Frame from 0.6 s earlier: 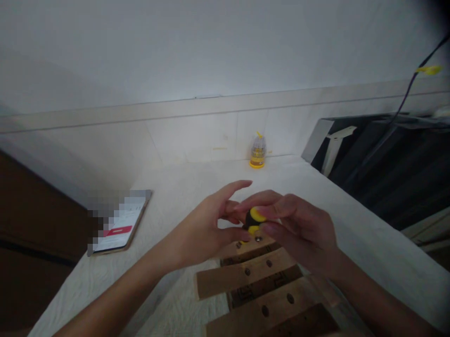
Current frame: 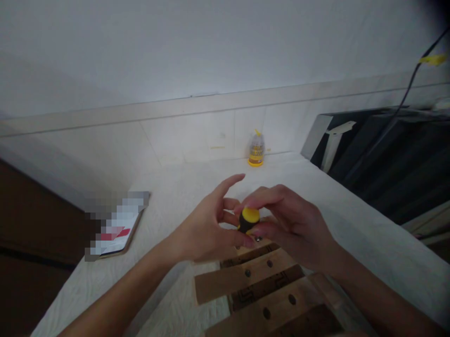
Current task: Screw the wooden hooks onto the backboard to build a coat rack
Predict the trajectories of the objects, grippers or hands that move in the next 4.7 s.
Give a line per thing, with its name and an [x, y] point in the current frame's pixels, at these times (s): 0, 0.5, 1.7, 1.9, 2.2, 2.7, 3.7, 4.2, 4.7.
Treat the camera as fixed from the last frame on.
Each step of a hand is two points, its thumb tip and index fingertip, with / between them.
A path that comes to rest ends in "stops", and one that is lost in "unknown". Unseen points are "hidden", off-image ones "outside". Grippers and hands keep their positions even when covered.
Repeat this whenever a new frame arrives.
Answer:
yellow and black screwdriver: [247, 220] [255, 220] [256, 222] [245, 218] [252, 215] [251, 220] [259, 221] [251, 229] [247, 223]
left hand: [258, 245]/[244, 177] [260, 239]/[246, 177] [264, 246]/[255, 183] [247, 239]/[246, 178] [263, 243]/[253, 187] [259, 247]/[262, 194] [265, 242]/[262, 193] [260, 247]/[257, 185] [251, 239]/[251, 180]
right hand: [249, 225]/[246, 214] [252, 233]/[243, 214] [254, 229]/[259, 223] [249, 225]/[247, 212] [247, 224]/[258, 214] [242, 232]/[252, 221] [246, 235]/[248, 222] [246, 239]/[231, 228] [253, 229]/[231, 217]

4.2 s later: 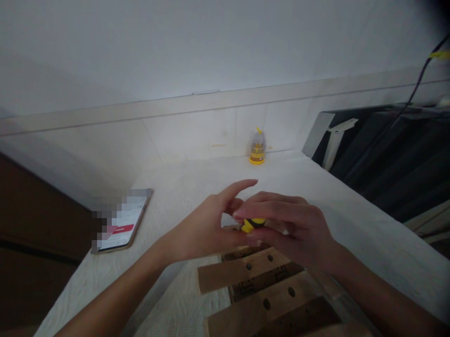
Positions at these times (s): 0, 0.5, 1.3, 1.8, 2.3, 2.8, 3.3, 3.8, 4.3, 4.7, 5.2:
yellow and black screwdriver: [252, 224] [248, 218] [300, 192] [285, 204] [278, 206] [283, 201] [291, 207] [274, 203] [270, 199] [281, 201] [283, 203]
left hand: [260, 241]/[258, 182] [252, 234]/[252, 177] [230, 218]/[239, 209] [233, 222]/[239, 214] stops
right hand: [246, 233]/[232, 222] [253, 224]/[232, 211] [294, 192]/[308, 176] [278, 201]/[284, 184] [271, 210]/[274, 193] [279, 194]/[297, 190] [266, 208]/[289, 200] [268, 200]/[276, 192] [270, 197]/[262, 187] [265, 201]/[273, 186] [257, 217]/[274, 209]

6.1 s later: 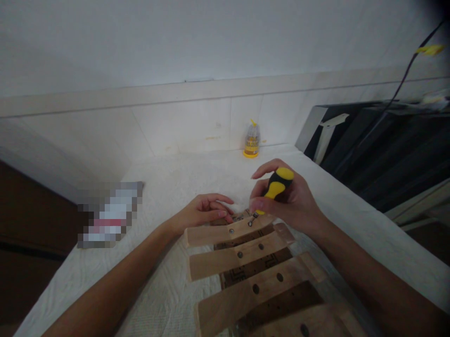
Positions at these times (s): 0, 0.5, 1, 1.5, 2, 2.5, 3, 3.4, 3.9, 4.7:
yellow and black screwdriver: [274, 190] [270, 192] [266, 189] [271, 190] [264, 192] [268, 193] [270, 193] [269, 192] [266, 195] [270, 195]
right hand: [247, 203]/[256, 184] [249, 206]/[271, 195] [255, 205]/[251, 185] [239, 208]/[251, 181] [261, 188]/[256, 171] [275, 185]/[278, 182] [272, 191]/[282, 186] [271, 194]/[282, 185] [275, 183]/[265, 180] [267, 192]/[281, 184]

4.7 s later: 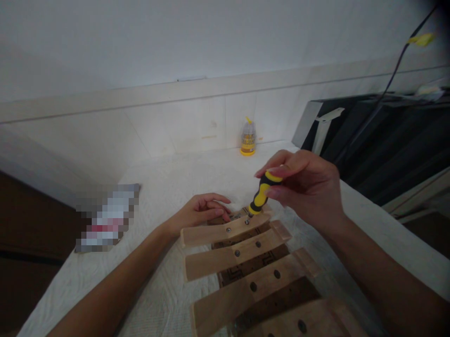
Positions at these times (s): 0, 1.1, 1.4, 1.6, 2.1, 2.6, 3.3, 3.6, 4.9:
right hand: [261, 191]/[274, 182] [266, 192]/[268, 185] [268, 180]/[267, 179] [265, 188]/[272, 180] [261, 185]/[274, 181] [272, 182]/[270, 181] [264, 193]/[283, 188] [265, 192]/[277, 191] [267, 199]/[272, 193]

